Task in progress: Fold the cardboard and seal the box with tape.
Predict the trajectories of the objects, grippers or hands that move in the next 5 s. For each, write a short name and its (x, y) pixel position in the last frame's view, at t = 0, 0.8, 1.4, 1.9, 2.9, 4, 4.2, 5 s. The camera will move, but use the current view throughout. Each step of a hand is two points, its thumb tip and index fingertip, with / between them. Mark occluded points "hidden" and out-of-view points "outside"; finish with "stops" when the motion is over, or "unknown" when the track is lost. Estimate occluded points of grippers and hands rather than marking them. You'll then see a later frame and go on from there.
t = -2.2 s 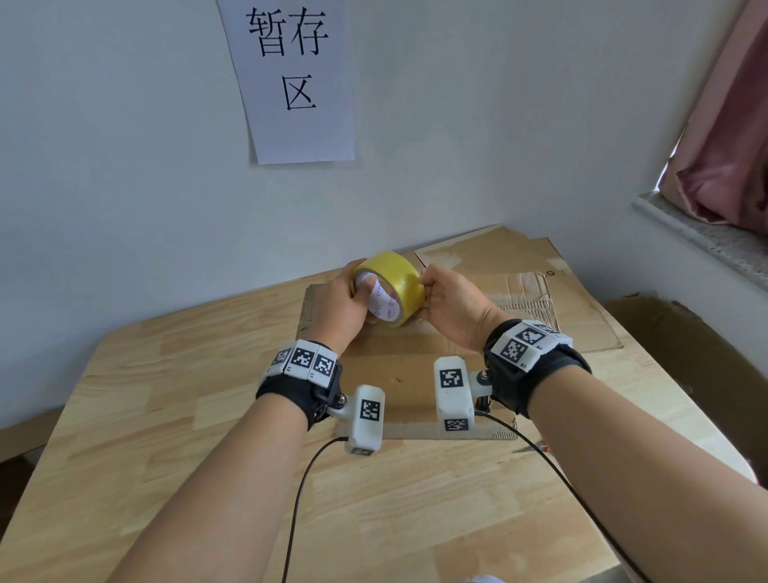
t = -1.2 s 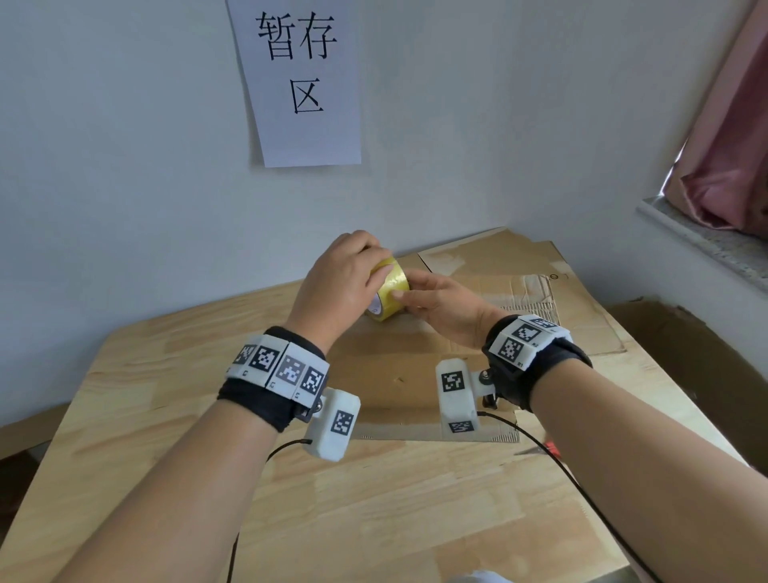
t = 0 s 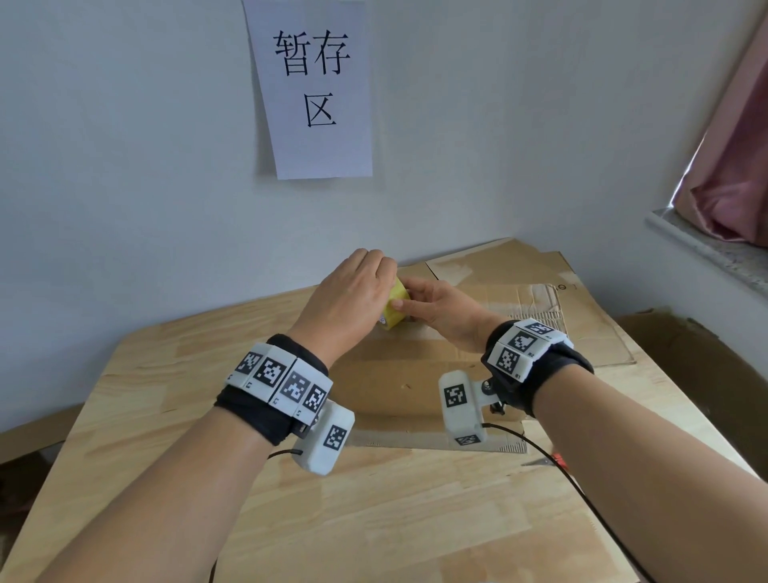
yellow tape roll: (395, 303) (386, 297) (383, 287) (388, 286) (380, 304) (364, 318) (363, 322) (362, 328)
left hand: (375, 293)/(381, 287) (390, 250)/(384, 258) (337, 267)/(327, 251) (333, 302)/(335, 290) (310, 294)/(336, 303) (324, 304)/(333, 301) (294, 276)/(311, 293) (323, 304)/(325, 309)
right hand: (391, 305)/(377, 288) (384, 291)/(384, 264) (392, 274)/(396, 278) (388, 260)/(389, 265) (355, 273)/(352, 282) (329, 289)/(325, 298) (328, 292)/(323, 302) (318, 286)/(321, 277)

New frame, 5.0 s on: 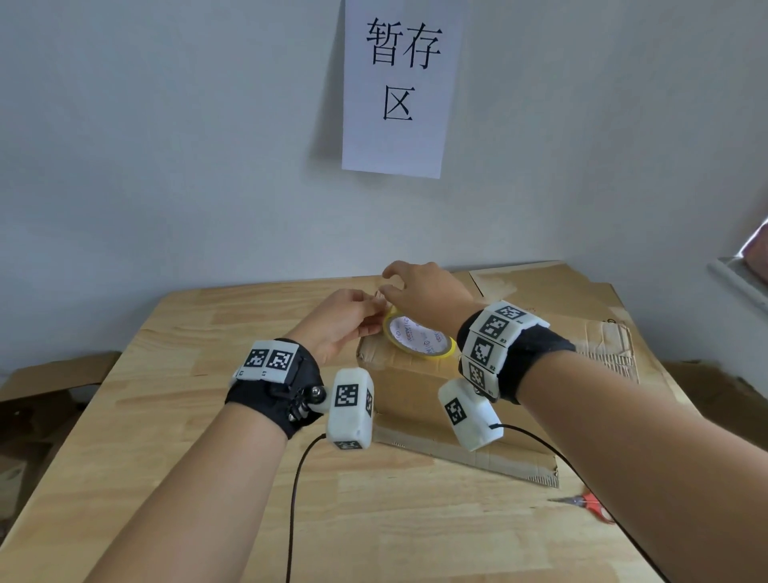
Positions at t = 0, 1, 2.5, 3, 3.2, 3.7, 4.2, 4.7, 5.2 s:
yellow tape roll: (420, 333) (435, 315) (452, 333) (445, 336) stops
left hand: (384, 301)/(385, 307) (367, 295)/(370, 302) (360, 284)/(367, 296) (355, 294)/(349, 302) (345, 278)/(338, 288) (345, 308)/(340, 317) (357, 313)/(353, 323) (370, 316)/(367, 328) (367, 328)/(371, 327)
right hand: (383, 283)/(385, 274) (400, 287)/(448, 295) (418, 299)/(442, 309) (414, 294)/(432, 314) (415, 298)/(432, 314) (414, 298)/(437, 310) stops

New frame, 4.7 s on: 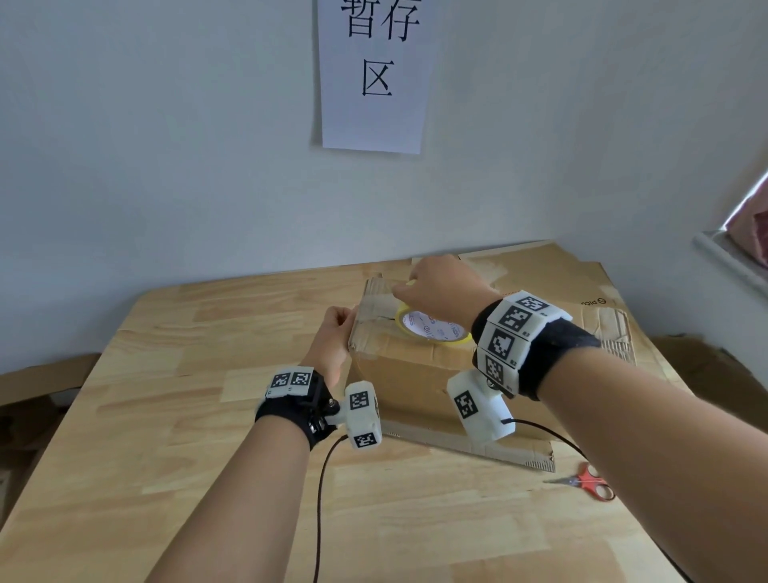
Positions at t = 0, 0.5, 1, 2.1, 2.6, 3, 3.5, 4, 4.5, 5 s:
yellow tape roll: (434, 323) (434, 324) (435, 324) (467, 322) (493, 327) (548, 327) (547, 335) (543, 331) (546, 327) (563, 330)
brown cardboard box: (473, 367) (473, 367) (479, 368) (485, 368) (490, 372) (495, 369) stops
left hand: (359, 308)/(355, 321) (356, 320)/(361, 319) (389, 349)/(374, 270) (405, 374)/(393, 277) (405, 373)/(393, 279) (409, 368)/(398, 275) (415, 375)/(397, 278) (457, 377)/(436, 281) (471, 378)/(453, 284) (473, 376)/(455, 284)
right hand: (404, 286)/(425, 302) (406, 285)/(430, 300) (403, 285)/(429, 298) (425, 280)/(467, 301) (451, 290)/(491, 304) (509, 281)/(556, 295) (511, 290)/(554, 305) (514, 287)/(543, 304) (510, 277)/(552, 289) (530, 281)/(573, 303)

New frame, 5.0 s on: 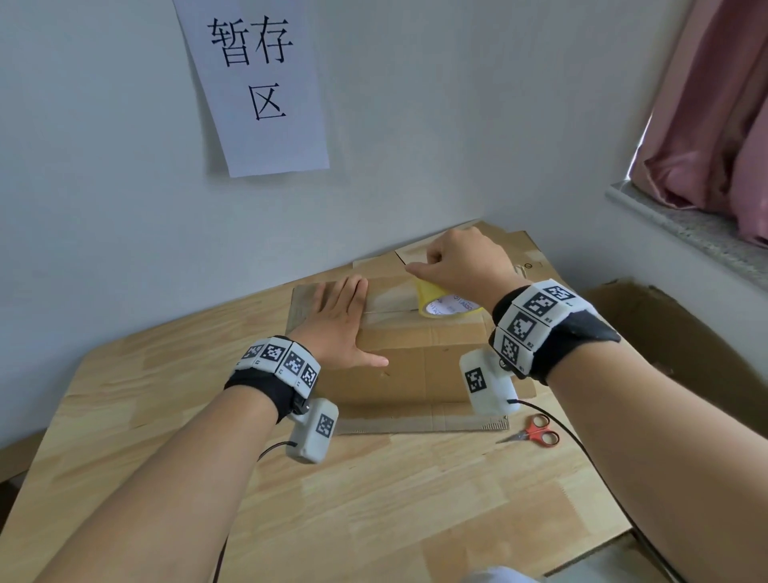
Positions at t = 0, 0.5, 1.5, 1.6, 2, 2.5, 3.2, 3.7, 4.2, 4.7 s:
yellow tape roll: (449, 301) (490, 296) (491, 291) (491, 291) (483, 293) (486, 293) (515, 288) (547, 275) (578, 270) (590, 278)
brown cardboard box: (408, 349) (411, 347) (414, 343) (415, 343) (418, 338) (415, 340) (421, 344) (434, 341) stops
left hand: (391, 359)/(363, 279) (397, 355)/(367, 277) (401, 356)/(369, 275) (410, 356)/(377, 275) (469, 344)/(435, 264) (463, 348)/(438, 263) (462, 347)/(435, 264) (470, 343)/(438, 263) stops
right hand: (414, 263)/(450, 275) (466, 253)/(496, 268) (473, 253)/(501, 265) (473, 254)/(502, 264) (470, 252)/(493, 269) (455, 266)/(485, 271) (467, 266)/(513, 264) (503, 258)/(544, 261) (525, 259)/(570, 251) (539, 249)/(598, 234)

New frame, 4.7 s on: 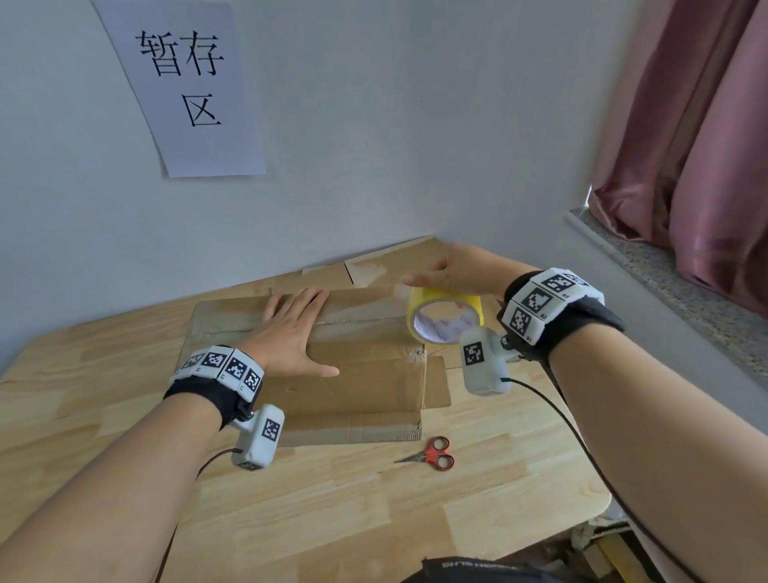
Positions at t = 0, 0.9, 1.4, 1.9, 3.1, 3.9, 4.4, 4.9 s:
yellow tape roll: (444, 315) (458, 312) (451, 319) (436, 322) (410, 337) (408, 340) (365, 324) (365, 321)
brown cardboard box: (307, 362) (310, 360) (313, 359) (323, 330) (309, 326) (311, 321) (312, 292) (313, 290)
left hand: (342, 369)/(327, 286) (345, 373)/(329, 286) (348, 368)/(332, 285) (316, 336)/(336, 258) (316, 298)/(311, 275) (386, 339)/(383, 289) (355, 307)/(362, 270) (350, 307)/(360, 274)
right hand: (401, 282)/(453, 273) (422, 292)/(432, 300) (426, 298)/(426, 304) (415, 290)/(414, 273) (398, 294)/(408, 275) (397, 294)/(409, 277) (373, 286)/(394, 270) (384, 314)/(380, 303)

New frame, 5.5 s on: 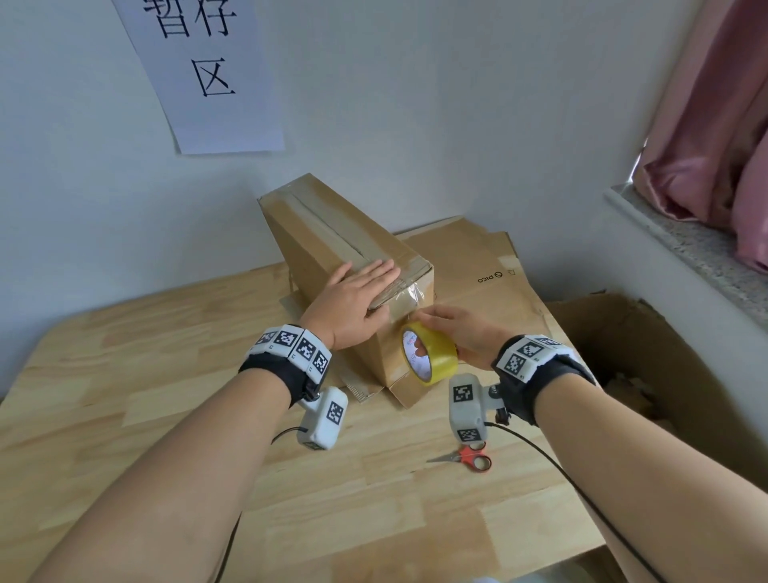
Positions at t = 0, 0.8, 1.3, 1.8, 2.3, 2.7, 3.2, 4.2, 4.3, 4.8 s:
yellow tape roll: (430, 351) (417, 347) (365, 351) (365, 351) (365, 351) (365, 351) (365, 351) (365, 351) (343, 366) (348, 371)
brown cardboard box: (352, 282) (352, 279) (343, 268) (340, 264) (340, 264) (340, 268) (350, 269) (346, 278) stops
red-handled scissors: (464, 457) (464, 457) (464, 457) (458, 435) (464, 414) (477, 390) (414, 242) (361, 263) (361, 269) (358, 273)
left hand: (388, 303)/(398, 267) (402, 296)/(386, 282) (383, 297)/(375, 276) (384, 290)/(377, 274) (384, 290)/(377, 273) (384, 294)/(378, 276) (365, 298)/(367, 275) (335, 315)/(342, 333) (347, 320)/(348, 339) (370, 346)/(361, 342)
right hand: (415, 318)/(409, 322) (412, 309)/(401, 320) (486, 422)/(468, 419) (465, 451)/(480, 436) (469, 423)/(477, 420) (477, 407)/(489, 394) (411, 256)/(405, 240) (370, 276)/(364, 267) (369, 282)/(364, 269) (368, 287)/(361, 276)

